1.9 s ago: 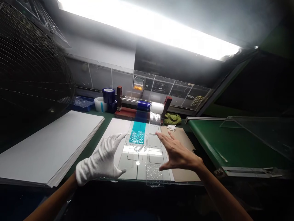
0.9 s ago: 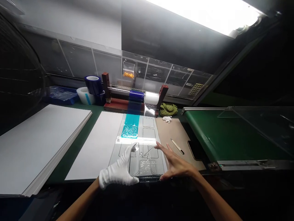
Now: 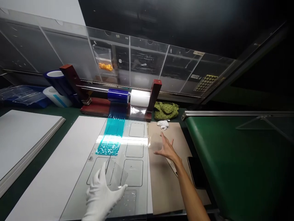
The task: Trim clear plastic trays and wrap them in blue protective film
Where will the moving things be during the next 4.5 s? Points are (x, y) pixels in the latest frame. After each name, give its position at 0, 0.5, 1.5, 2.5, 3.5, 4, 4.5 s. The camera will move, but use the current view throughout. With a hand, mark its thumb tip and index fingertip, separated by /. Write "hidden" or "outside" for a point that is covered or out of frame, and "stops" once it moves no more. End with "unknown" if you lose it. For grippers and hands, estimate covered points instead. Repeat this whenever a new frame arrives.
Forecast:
clear plastic tray: (115, 179) (108, 199) hidden outside outside outside (129, 184)
utility knife: (172, 168) (170, 162) outside outside (168, 184) (172, 180) (172, 180)
left hand: (122, 180)/(105, 162) (102, 210)/(114, 178) unknown
right hand: (154, 153)/(162, 131) (168, 158)/(170, 158) unknown

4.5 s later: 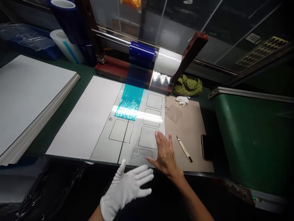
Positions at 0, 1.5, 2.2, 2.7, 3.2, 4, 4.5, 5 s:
clear plastic tray: (149, 144) (148, 138) stops
clear plastic tray: (174, 114) (146, 175) (124, 165) (124, 167) (126, 163) (121, 158) (119, 158) (118, 158)
clear plastic sprue: hidden (163, 156) (122, 189) (118, 197) (125, 188) outside hidden hidden
left hand: (124, 160)/(150, 165) (152, 210)/(129, 152) (104, 220)/(116, 176) outside/(113, 186) outside/(122, 179) outside/(122, 157) unknown
right hand: (147, 156)/(155, 134) (172, 153)/(166, 154) (121, 189)/(118, 188) (120, 195)/(115, 193) (120, 190)/(121, 193) (201, 215)/(198, 217) (225, 201)/(222, 203) (186, 142)/(184, 142)

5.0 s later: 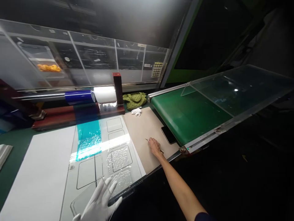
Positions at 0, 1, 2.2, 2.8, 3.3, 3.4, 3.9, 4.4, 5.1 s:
clear plastic tray: (90, 201) outside outside (88, 201) (105, 180) (112, 173) (117, 141) stops
utility knife: (154, 145) outside outside (156, 149) stops
left hand: (108, 212)/(102, 176) outside outside (91, 214)/(52, 196) (97, 180)/(86, 167) (106, 176)/(82, 166) (100, 189)/(80, 190) (102, 185)/(84, 187) (79, 136)/(77, 137)

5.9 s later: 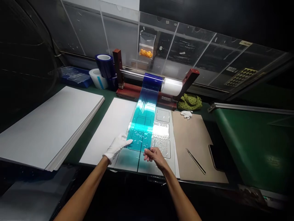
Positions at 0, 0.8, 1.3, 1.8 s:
plastic tray in blue film: (139, 141) (130, 165) (132, 163) (132, 163)
utility knife: (196, 161) (196, 161) (193, 157) (170, 160)
left hand: (134, 140)/(128, 140) (121, 174)/(111, 181) (123, 188)/(120, 194) (144, 166)/(148, 160)
right hand: (144, 148)/(144, 156) (133, 180)/(131, 187) (193, 156)/(193, 154) (167, 158)/(161, 155)

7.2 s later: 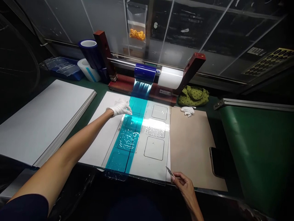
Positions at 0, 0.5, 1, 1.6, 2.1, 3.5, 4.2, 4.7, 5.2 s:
clear plastic tray: (128, 140) (128, 140) (128, 140) (128, 140) (128, 140) (128, 140) (128, 140) (127, 141) (93, 148)
plastic tray in blue film: (119, 163) (119, 163) (119, 163) (120, 163) (112, 164) (93, 148) (93, 148) (93, 148) hidden
utility knife: (173, 175) (163, 172) (126, 152) (139, 159) (147, 162) (137, 131) (142, 152) (140, 157) (141, 163)
left hand: (134, 114)/(130, 112) (122, 111)/(119, 104) (106, 166)/(107, 158) (102, 173)/(107, 174) (92, 172)/(96, 169) (120, 135)/(120, 130) (118, 158)/(122, 156) (120, 147)/(121, 150) (83, 160)/(84, 162)
right hand: (172, 177)/(171, 175) (162, 174)/(162, 166) (123, 153)/(115, 149) (140, 157)/(132, 154) (150, 166)/(143, 156) (135, 130)/(129, 128) (142, 153)/(139, 148) (139, 159)/(138, 152) (138, 165)/(140, 156)

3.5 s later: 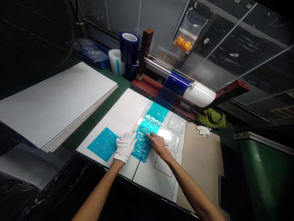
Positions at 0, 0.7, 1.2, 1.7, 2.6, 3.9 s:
clear plastic tray: (170, 140) (170, 140) (170, 140) (170, 140) (170, 140) (163, 178)
clear plastic tray: (140, 146) (140, 146) (139, 146) (105, 145) (104, 143) (104, 143)
utility knife: (154, 139) (155, 164) (156, 170) (156, 177) (181, 170) (202, 169)
roll of clear film: (200, 95) (200, 95) (200, 95) (200, 95) (200, 95) (217, 101)
left hand: (136, 139)/(136, 133) (132, 164)/(134, 162) (134, 151)/(134, 155) (98, 158)/(96, 159) (126, 156)/(123, 145) (156, 180)/(174, 183)
right hand: (153, 138)/(145, 133) (156, 165)/(151, 157) (156, 173)/(153, 163) (154, 179)/(153, 168) (183, 173)/(180, 169) (208, 181)/(206, 173)

